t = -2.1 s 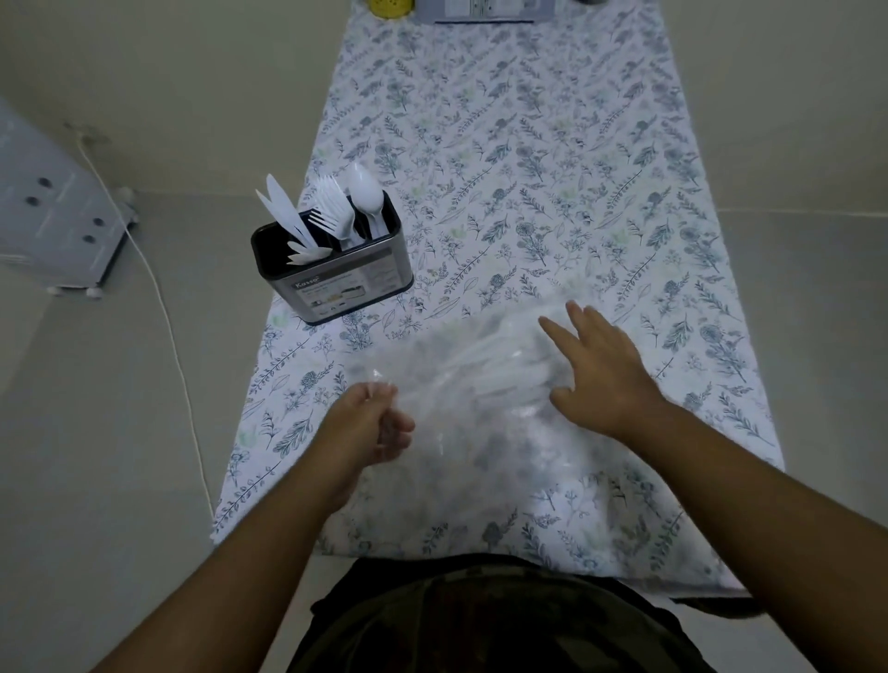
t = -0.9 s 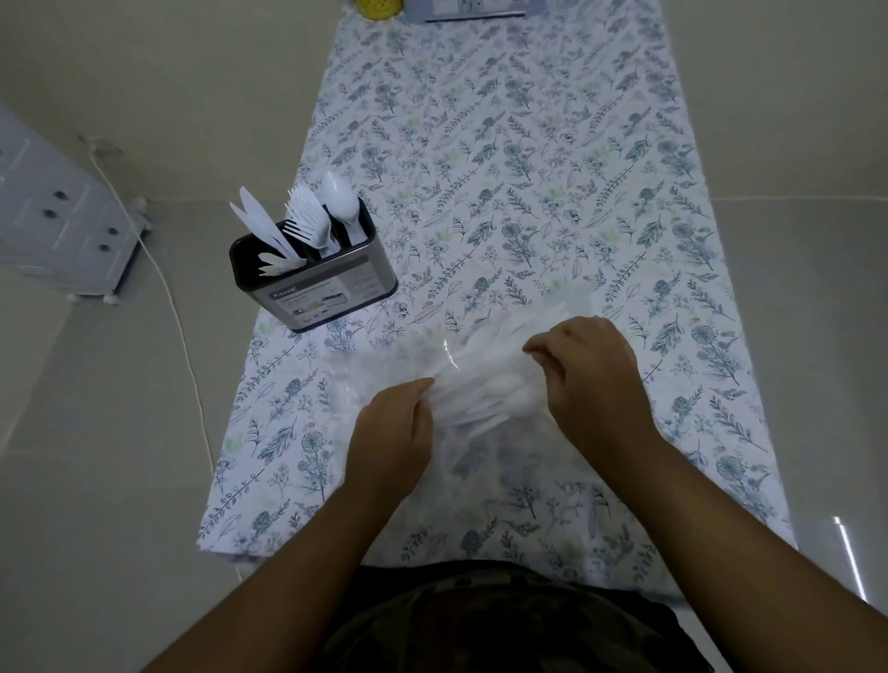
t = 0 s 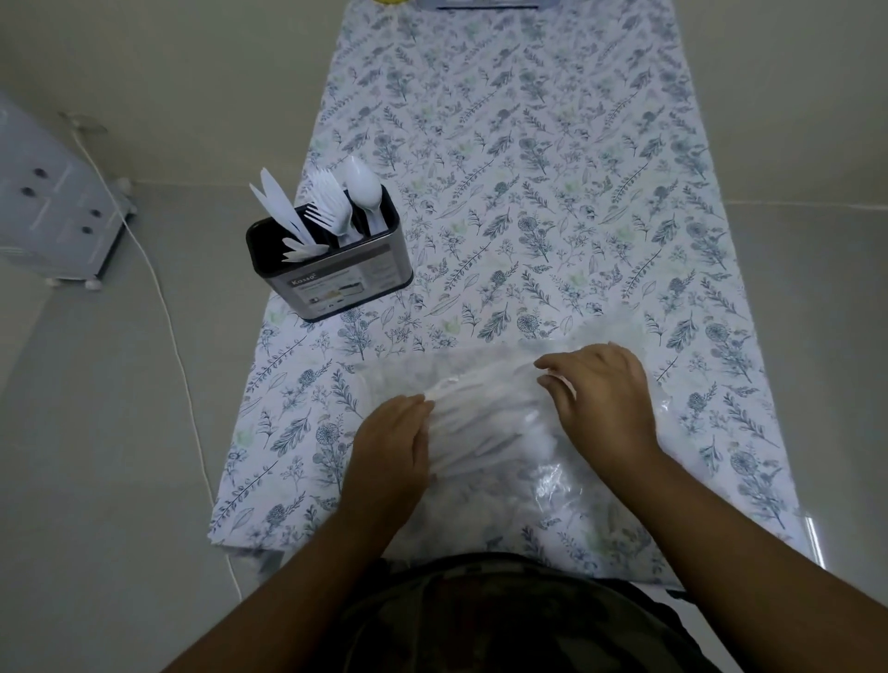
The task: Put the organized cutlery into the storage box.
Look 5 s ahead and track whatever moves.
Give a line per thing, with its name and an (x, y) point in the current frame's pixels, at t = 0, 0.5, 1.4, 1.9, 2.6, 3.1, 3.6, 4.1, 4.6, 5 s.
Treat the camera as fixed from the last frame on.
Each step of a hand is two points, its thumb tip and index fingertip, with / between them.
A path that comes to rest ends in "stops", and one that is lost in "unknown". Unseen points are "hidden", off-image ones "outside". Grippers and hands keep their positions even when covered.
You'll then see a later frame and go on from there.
clear plastic bag: (513, 430) (537, 422) (548, 438) (566, 427) (557, 435) (549, 435) (573, 416) (572, 418) (569, 419) (594, 411)
bunch of mixed white plastic cutlery: (486, 413) (482, 415) (483, 426) (475, 436) (472, 435) (466, 437) (464, 444) (442, 446) (458, 440) (482, 422)
left hand: (422, 426)/(428, 403) (440, 428)/(442, 421) (426, 437)/(432, 409) (428, 437)/(429, 418) (431, 425)/(433, 423) (407, 436)/(417, 412) (431, 430)/(435, 411) (420, 417)/(437, 419) (457, 475)/(454, 397) (500, 448)/(469, 391)
right hand: (548, 381)/(545, 369) (533, 371)/(526, 367) (579, 425)/(562, 406) (538, 397)/(513, 388) (555, 393)/(543, 375) (544, 407)/(535, 391) (521, 379)/(508, 378) (453, 435)/(474, 431) (491, 423)/(491, 427) (525, 401)/(525, 419)

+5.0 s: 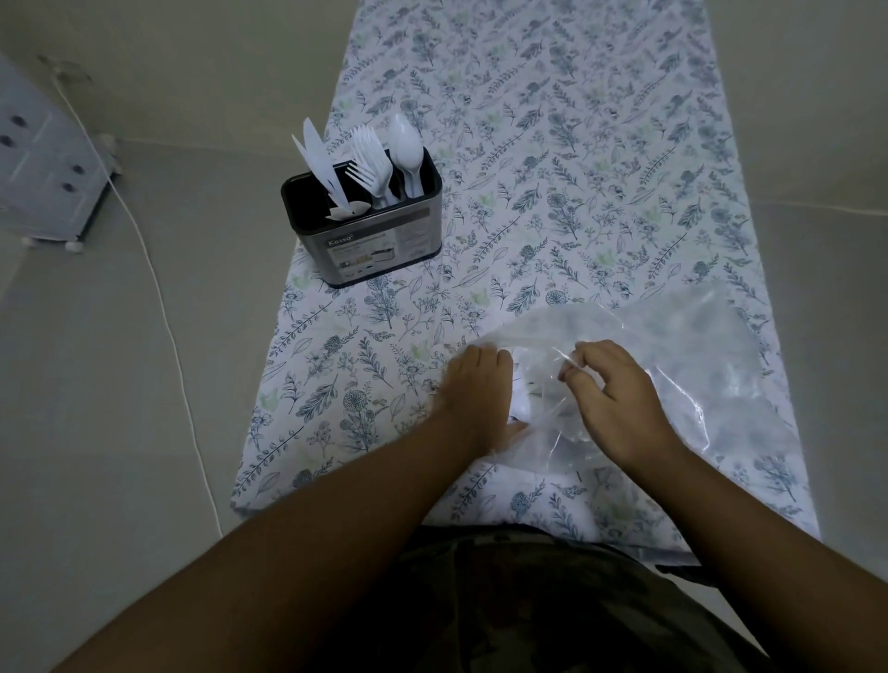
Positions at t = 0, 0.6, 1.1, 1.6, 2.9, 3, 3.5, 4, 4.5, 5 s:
clear plastic bag: (638, 382) (651, 377) (648, 374) (625, 370) (646, 365) (648, 367) (654, 373) (646, 368) (639, 368) (648, 371)
bunch of mixed white plastic cutlery: (515, 393) (530, 381) (524, 379) (448, 386) (401, 344) stops
left hand: (530, 419)/(499, 363) (527, 396)/(506, 367) (500, 388)/(499, 381) (432, 408)/(425, 409) (496, 387)/(488, 346) (503, 387)/(494, 341) (487, 384)/(496, 374) (493, 361)/(488, 359) (426, 348)/(409, 336) (538, 353)/(529, 363)
right hand: (567, 371)/(567, 388) (581, 355)/(577, 366) (570, 355)/(563, 307) (518, 368)/(512, 317) (573, 371)/(552, 338) (573, 369)/(553, 336) (570, 371)/(552, 338) (569, 365)/(550, 333) (558, 365)/(542, 332) (581, 366)/(571, 329)

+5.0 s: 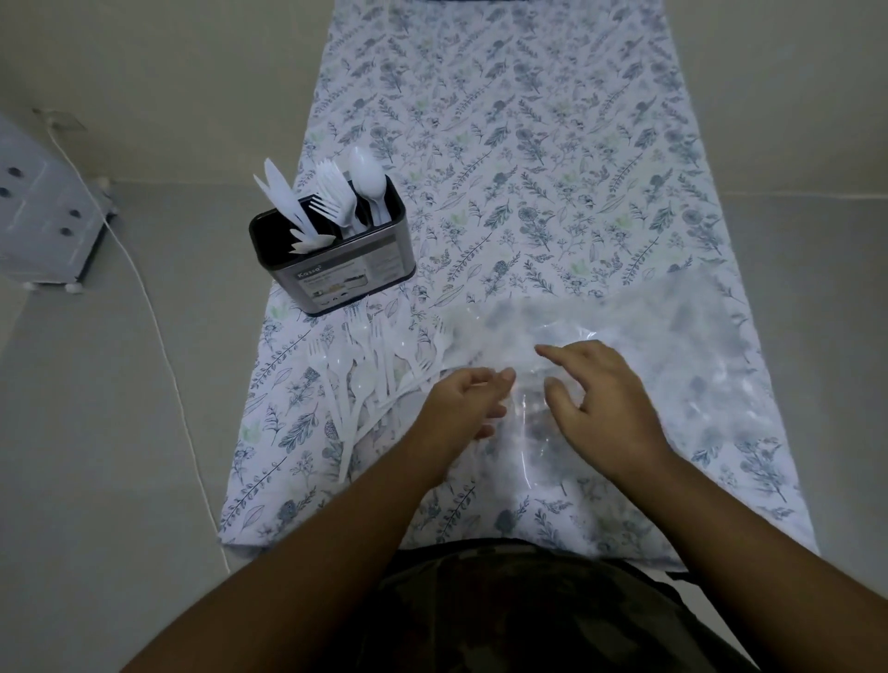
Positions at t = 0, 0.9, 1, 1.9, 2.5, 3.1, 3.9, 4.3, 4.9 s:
clear plastic bag: (617, 382) (595, 391) (593, 391) (658, 394) (624, 405) (627, 393) (637, 373) (601, 360) (581, 375)
bunch of white plastic knives: hidden (551, 379) (552, 379) (513, 408) (516, 425) (530, 394) (470, 404) (431, 371) (502, 383)
left hand: (508, 370)/(503, 379) (465, 388)/(455, 351) (468, 391)/(459, 343) (462, 400)/(455, 375) (493, 395)/(512, 378) (523, 402)/(509, 380) (471, 436)/(460, 418) (443, 400)/(435, 424) (508, 408)/(490, 400)
right hand: (552, 380)/(540, 344) (619, 373)/(606, 352) (617, 367)/(606, 357) (619, 356)/(591, 347) (553, 423)/(552, 428) (576, 384)/(574, 393) (571, 384)/(568, 388) (505, 426)/(511, 417) (543, 441)/(552, 349)

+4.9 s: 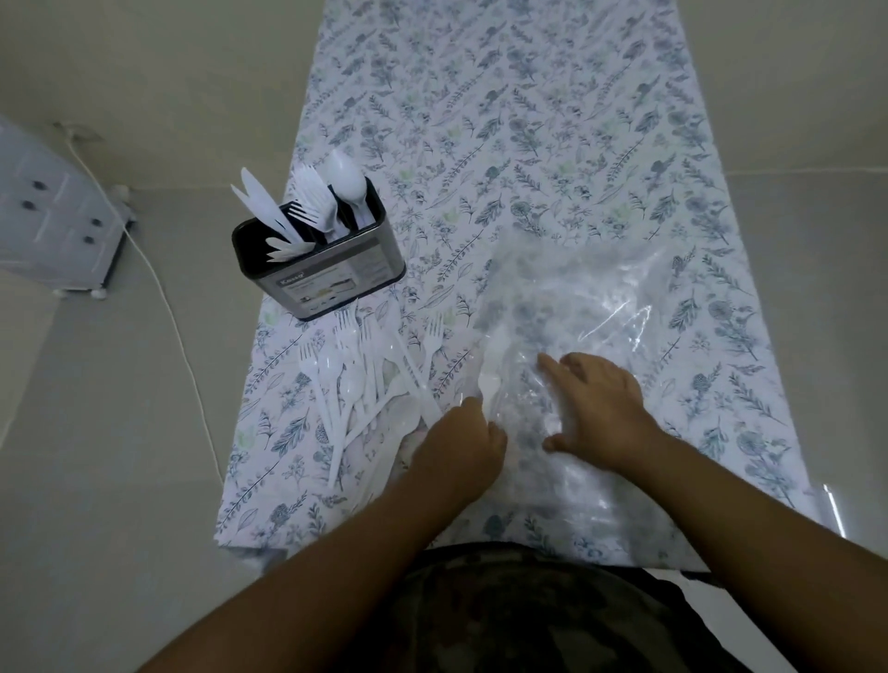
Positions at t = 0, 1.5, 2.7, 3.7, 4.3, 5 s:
bunch of white plastic knives: (490, 386) (505, 392) (557, 425) (572, 429) (526, 429) (488, 442)
left hand: (494, 412)/(479, 403) (492, 424)/(483, 423) (491, 424)/(479, 424) (491, 419)/(485, 420) (416, 370)/(398, 388) (458, 423)/(472, 395)
right hand: (534, 444)/(543, 350) (540, 385)/(544, 388) (534, 430)/(523, 414) (543, 419)/(538, 417) (495, 411)/(491, 420) (470, 395)/(442, 421)

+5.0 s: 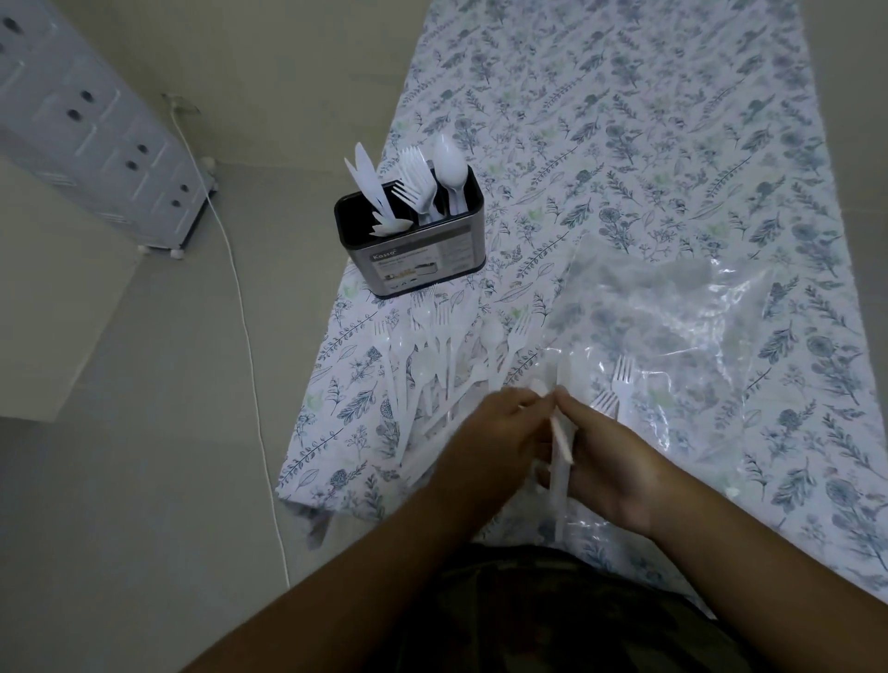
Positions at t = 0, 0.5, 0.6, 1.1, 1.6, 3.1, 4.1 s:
bunch of white plastic knives: (562, 441) (561, 420) (558, 421) (560, 411) (565, 411) (572, 421) (657, 430)
left hand: (535, 416)/(549, 391) (436, 381)/(436, 375) (454, 360)/(444, 361) (525, 388)/(517, 395) (507, 407)/(514, 406) (392, 405)/(387, 382) (474, 412)/(461, 391)
right hand: (548, 391)/(513, 414) (532, 428)/(530, 415) (525, 422)/(525, 417) (538, 394)/(526, 394) (532, 405)/(528, 399) (554, 419)/(554, 414) (637, 404)/(632, 405)

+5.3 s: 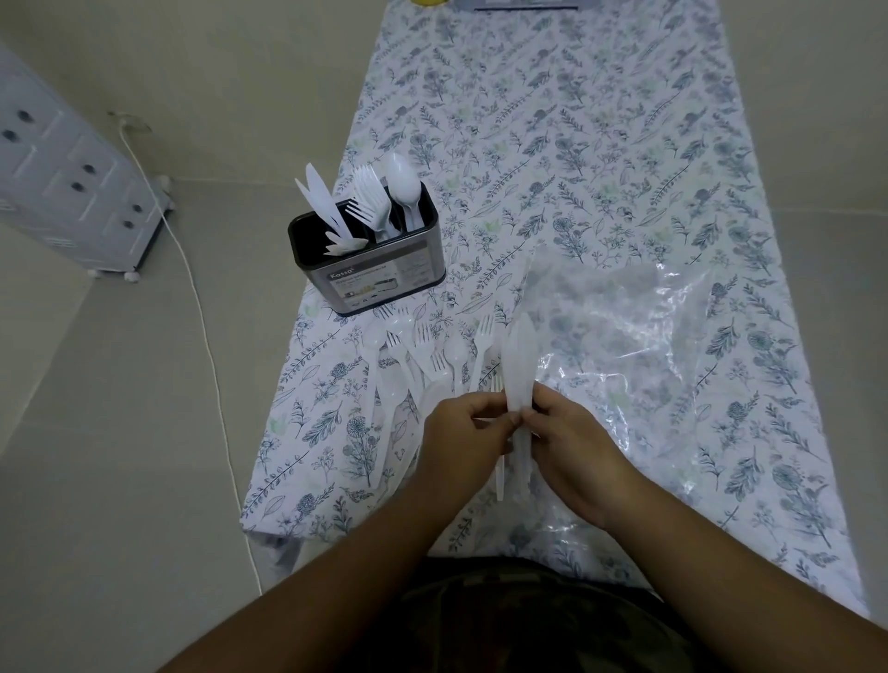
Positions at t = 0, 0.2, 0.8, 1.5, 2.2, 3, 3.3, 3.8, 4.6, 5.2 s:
bunch of white plastic knives: (520, 395) (527, 393) (568, 378) (530, 351) (266, 149) (315, 216) stops
white plastic fork: (404, 364) (404, 364) (404, 364) (404, 364) (404, 364) (404, 364) (404, 364) (416, 348) (421, 350) (449, 371)
left hand: (516, 412)/(520, 396) (522, 409)/(526, 389) (561, 385)/(561, 354) (523, 366)/(528, 348) (266, 185)/(266, 162) (300, 302)/(305, 314) (387, 376)/(379, 392) (414, 352)/(406, 368) (434, 358)/(417, 367) (478, 390)/(467, 398)
right hand: (525, 411)/(495, 389) (528, 401)/(504, 384) (573, 391)/(564, 395) (540, 371)/(528, 371) (263, 182)/(277, 175) (365, 232)/(367, 235) (429, 368)/(425, 364) (472, 379)/(459, 375) (480, 370)/(479, 383) (459, 370)/(475, 381)

